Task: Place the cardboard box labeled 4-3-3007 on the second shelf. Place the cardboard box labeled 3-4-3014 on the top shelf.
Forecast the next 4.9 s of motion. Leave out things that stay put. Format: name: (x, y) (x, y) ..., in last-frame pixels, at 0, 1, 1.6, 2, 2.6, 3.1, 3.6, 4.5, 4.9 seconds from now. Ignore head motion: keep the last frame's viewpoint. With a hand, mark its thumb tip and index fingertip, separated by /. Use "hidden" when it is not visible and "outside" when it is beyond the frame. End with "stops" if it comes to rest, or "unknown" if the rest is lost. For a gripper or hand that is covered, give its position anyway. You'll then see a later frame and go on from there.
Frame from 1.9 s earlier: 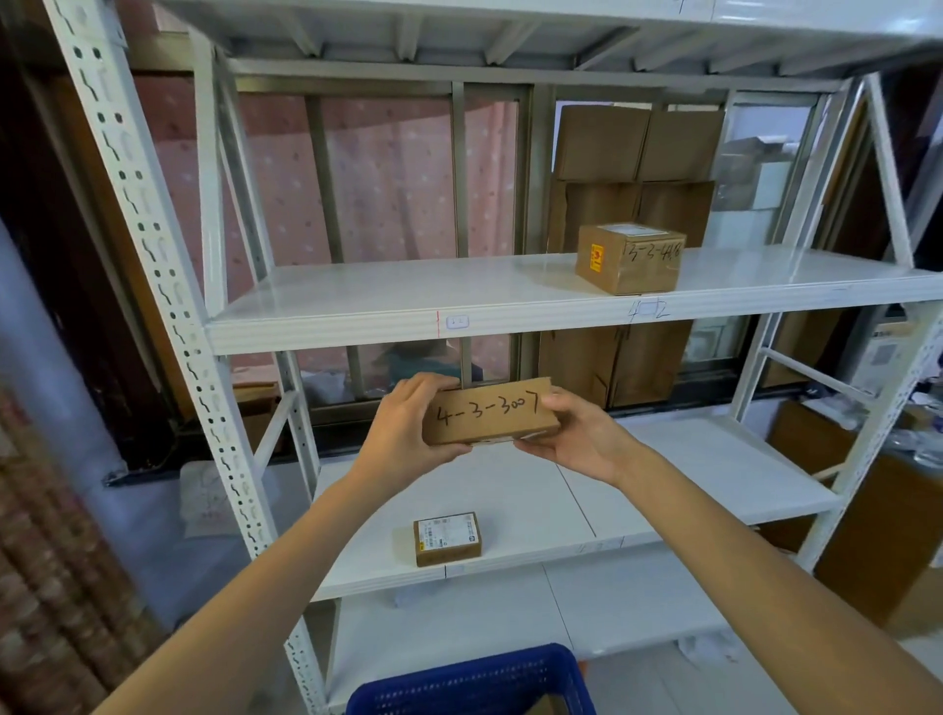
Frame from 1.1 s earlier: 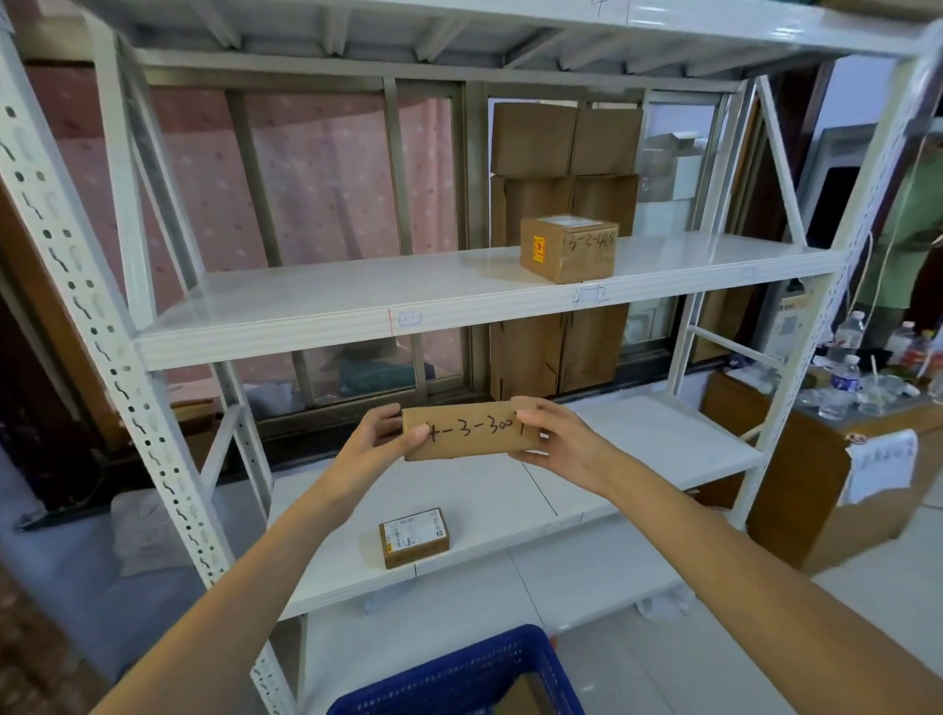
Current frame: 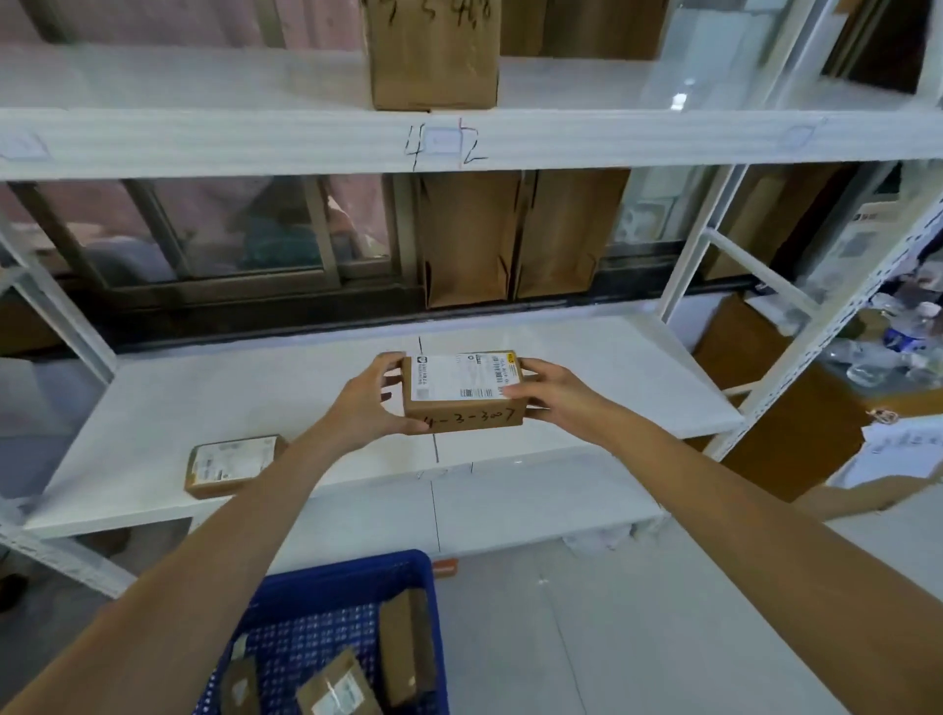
small cardboard box marked 4-3-3007: (464, 391) (454, 431) stops
SF cardboard box marked 3-4-3014: (337, 688) (337, 688) (337, 688) (337, 688) (337, 688) (337, 688) (337, 688) (307, 650) (249, 618)
left hand: (434, 423)/(410, 357) (434, 460)/(415, 412) (424, 459)/(398, 411) (383, 489)/(363, 456) (207, 644)/(203, 619) (236, 694)/(232, 683) (310, 694)/(297, 693) (284, 621)/(289, 610) (196, 597)/(212, 567)
right hand: (502, 394)/(501, 369) (479, 435)/(477, 415) (481, 420)/(498, 400) (488, 443)/(496, 428) (342, 561)/(350, 554) (306, 660)/(312, 653) (345, 667)/(358, 664) (331, 622)/(340, 625) (287, 566)/(298, 567)

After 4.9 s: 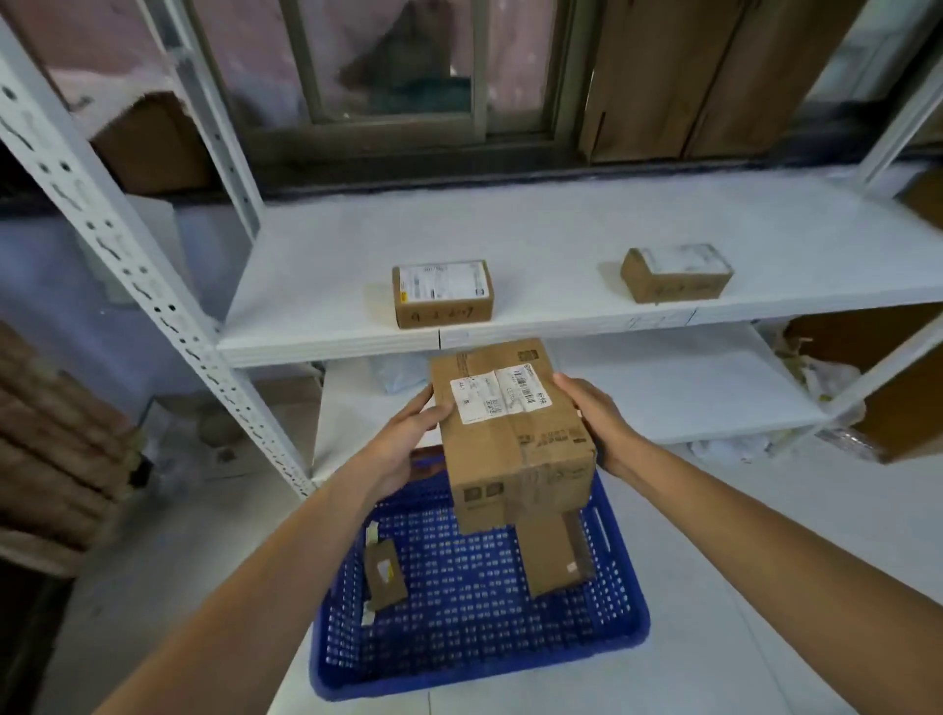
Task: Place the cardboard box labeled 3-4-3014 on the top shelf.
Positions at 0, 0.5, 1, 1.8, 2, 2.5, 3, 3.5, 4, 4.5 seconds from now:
SF cardboard box marked 3-4-3014: (511, 433) outside outside outside hidden outside outside outside outside outside
left hand: (459, 401)/(450, 385) outside unknown
right hand: (549, 380)/(543, 393) outside unknown

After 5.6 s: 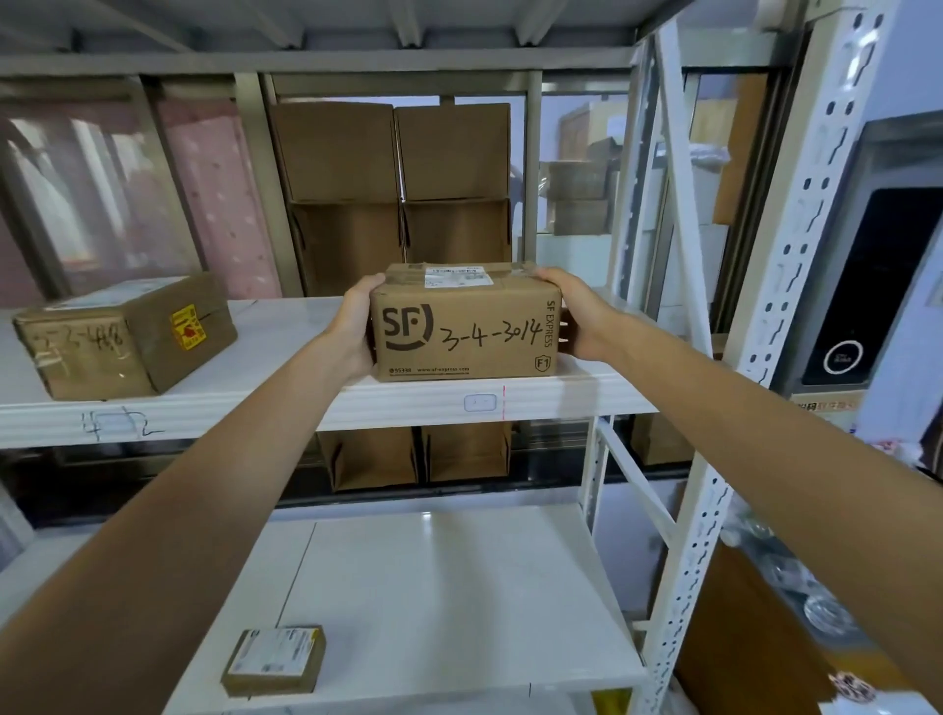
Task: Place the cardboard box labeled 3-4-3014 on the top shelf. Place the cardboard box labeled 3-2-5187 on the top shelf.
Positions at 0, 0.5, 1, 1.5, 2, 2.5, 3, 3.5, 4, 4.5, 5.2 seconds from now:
left hand: (382, 276)/(416, 301) (314, 268)/(322, 288) outside outside outside outside outside outside outside outside outside
right hand: (533, 267)/(526, 298) (580, 235)/(583, 234) (378, 220)/(408, 199) outside outside outside outside outside outside outside outside

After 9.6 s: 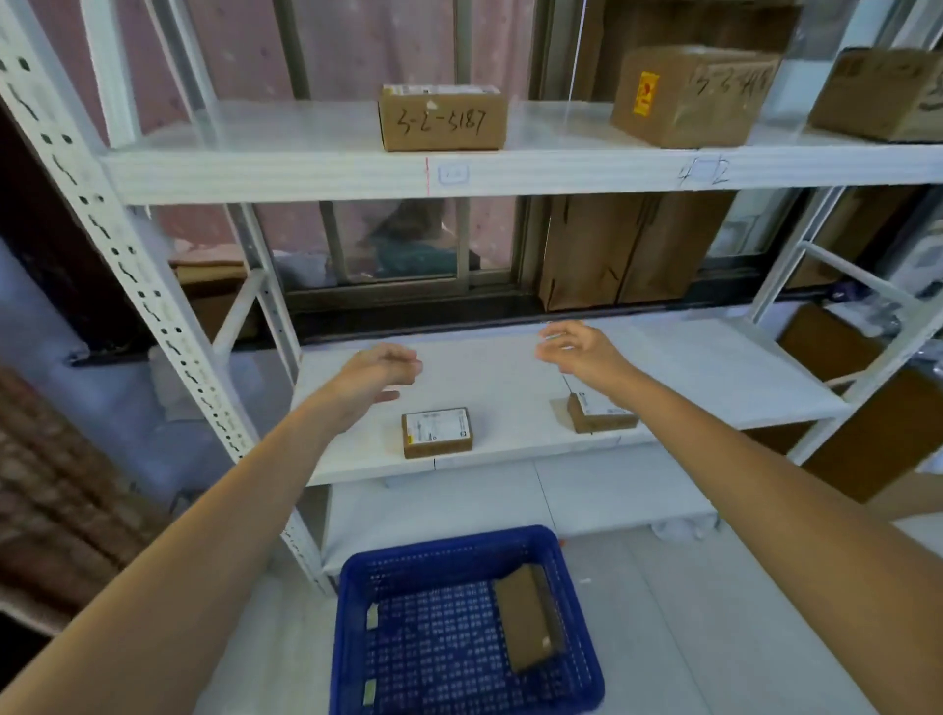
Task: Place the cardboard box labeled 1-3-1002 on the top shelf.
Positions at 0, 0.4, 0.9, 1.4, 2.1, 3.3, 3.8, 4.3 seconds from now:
flat cardboard box marked 1-3-1002: (528, 616) (528, 616) (528, 616) (529, 624) (487, 629) (523, 488) (503, 267) (528, 276)
left hand: (425, 368)/(421, 360) (465, 509)/(460, 503) (508, 595)/(500, 598) (509, 626)/(504, 629) (488, 606)/(476, 606) (473, 463)/(468, 467) unknown
right hand: (532, 349)/(536, 337) (546, 508)/(549, 495) (530, 590)/(529, 583) (532, 618)/(539, 610) (497, 611)/(493, 612) (563, 443)/(555, 452) (653, 143)/(603, 218) (634, 220)/(614, 210)

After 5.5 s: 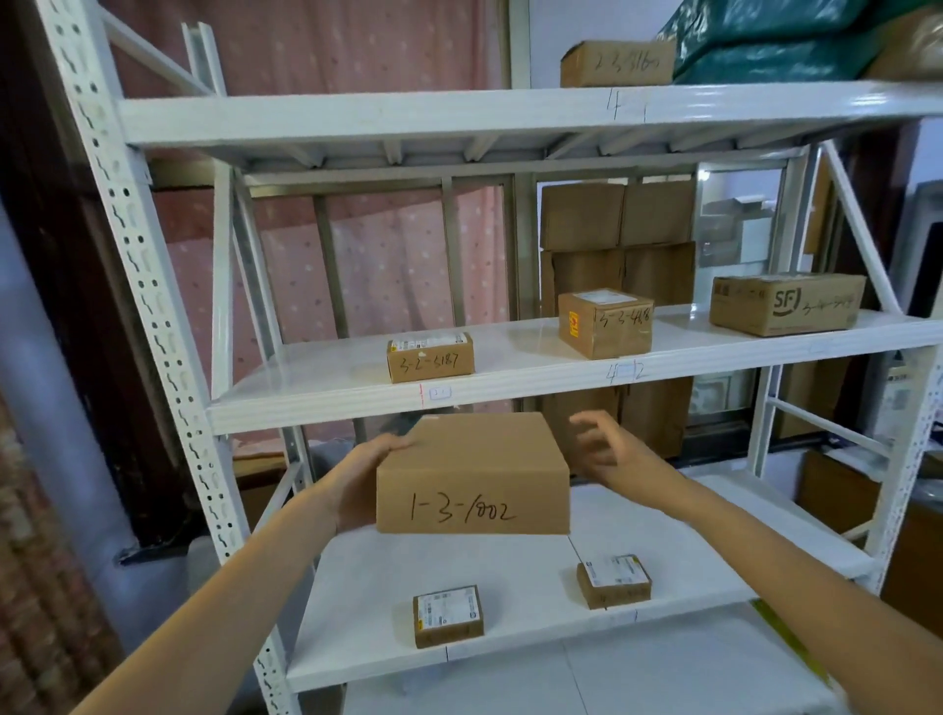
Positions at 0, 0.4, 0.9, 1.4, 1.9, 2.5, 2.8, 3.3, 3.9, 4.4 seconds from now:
flat cardboard box marked 1-3-1002: (473, 475) (456, 392) (408, 185) (366, 5) (358, 57) (363, 70) (365, 70) (388, 70) stops
left hand: (416, 439)/(427, 461) (378, 340)/(391, 369) unknown
right hand: (567, 470)/(566, 420) (548, 338)/(513, 362) unknown

